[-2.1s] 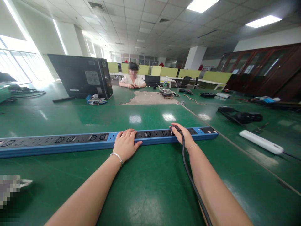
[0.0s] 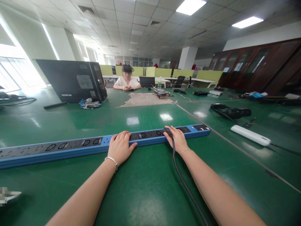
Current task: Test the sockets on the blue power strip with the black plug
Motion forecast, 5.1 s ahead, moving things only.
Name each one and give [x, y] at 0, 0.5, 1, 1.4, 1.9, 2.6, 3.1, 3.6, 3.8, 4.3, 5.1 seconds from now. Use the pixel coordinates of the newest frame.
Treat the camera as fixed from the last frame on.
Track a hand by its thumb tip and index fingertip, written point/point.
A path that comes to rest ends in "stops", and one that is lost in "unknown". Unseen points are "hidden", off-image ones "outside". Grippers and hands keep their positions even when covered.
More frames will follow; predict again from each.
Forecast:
black plug with cable: [168, 131] [168, 131] [168, 132] [169, 132] [168, 132] [177, 123] [188, 127] [189, 126] [188, 126] [189, 128] [188, 128]
right hand: [165, 133]/[165, 127] [165, 134]/[164, 127] [166, 131]/[163, 127] [166, 131]/[163, 127] [166, 132]/[163, 128] [179, 123]/[173, 122] [188, 126]/[185, 124] [188, 124]/[186, 123] [187, 125]/[184, 124] [185, 128]/[184, 125] [186, 128]/[185, 125]

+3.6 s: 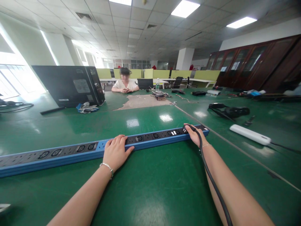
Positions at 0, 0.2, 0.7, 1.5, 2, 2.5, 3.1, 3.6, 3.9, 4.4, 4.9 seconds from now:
black plug with cable: [187, 127] [186, 127] [187, 129] [186, 129] [187, 130] [188, 129] [194, 126] stops
right hand: [186, 125]/[184, 124] [184, 126]/[182, 125] [183, 129]/[182, 126] [184, 130]/[183, 126] [184, 130]/[183, 126] [184, 128]/[182, 126] [193, 125]/[192, 123] [191, 125]/[189, 122] stops

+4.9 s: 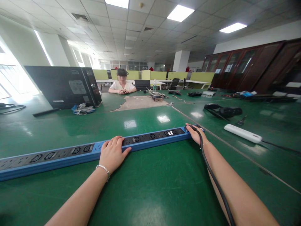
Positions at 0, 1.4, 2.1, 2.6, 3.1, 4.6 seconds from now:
black plug with cable: [188, 127] [188, 128] [189, 128] [194, 127] [183, 128] [182, 128]
right hand: [187, 126]/[185, 125] [188, 128]/[186, 125] [188, 128]/[186, 125] [200, 123]/[193, 123] [184, 124]/[180, 125] [181, 125]/[179, 125]

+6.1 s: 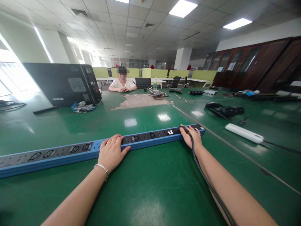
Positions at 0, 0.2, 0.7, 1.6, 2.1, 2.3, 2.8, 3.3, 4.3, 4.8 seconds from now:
black plug with cable: [183, 129] [184, 129] [184, 129] [163, 131] stops
right hand: [181, 129]/[180, 126] [182, 130]/[181, 126] [182, 129]/[180, 126] [164, 128]/[161, 127] [160, 130]/[159, 129] [159, 131]/[160, 129] [159, 133]/[160, 129] [160, 134]/[161, 127] [159, 134]/[160, 129] [161, 130]/[161, 127]

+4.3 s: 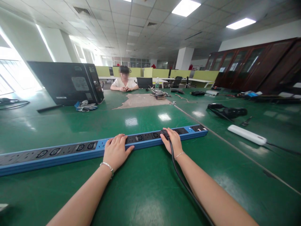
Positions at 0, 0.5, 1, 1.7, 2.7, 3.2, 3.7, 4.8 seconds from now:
black plug with cable: [165, 133] [165, 132] [163, 131] [131, 136] [129, 139] stops
left hand: [132, 146]/[127, 137] [132, 146]/[127, 137] [132, 146]/[128, 137] [131, 146]/[126, 136] [127, 144]/[126, 133] [129, 147]/[134, 135] stops
right hand: [162, 135]/[162, 129] [164, 131]/[163, 128] [161, 131]/[161, 127] [128, 136]/[130, 133] [128, 141]/[129, 135] [136, 145]/[131, 135] [147, 146]/[142, 136] [147, 146]/[142, 136]

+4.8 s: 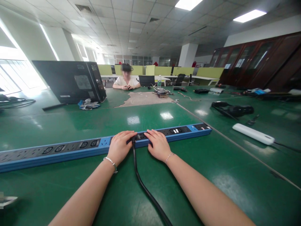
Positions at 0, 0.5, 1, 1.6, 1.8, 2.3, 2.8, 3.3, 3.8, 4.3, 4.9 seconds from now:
black plug with cable: [133, 137] [133, 138] [133, 138] [125, 128] [104, 127] [101, 138] [102, 139] [103, 143] stops
left hand: [132, 140]/[137, 134] [134, 139]/[136, 134] [134, 138]/[136, 134] [125, 129]/[123, 123] [107, 130]/[105, 124] [103, 139]/[102, 134] [105, 142]/[105, 136] [106, 146]/[105, 138] [106, 144]/[105, 137] stops

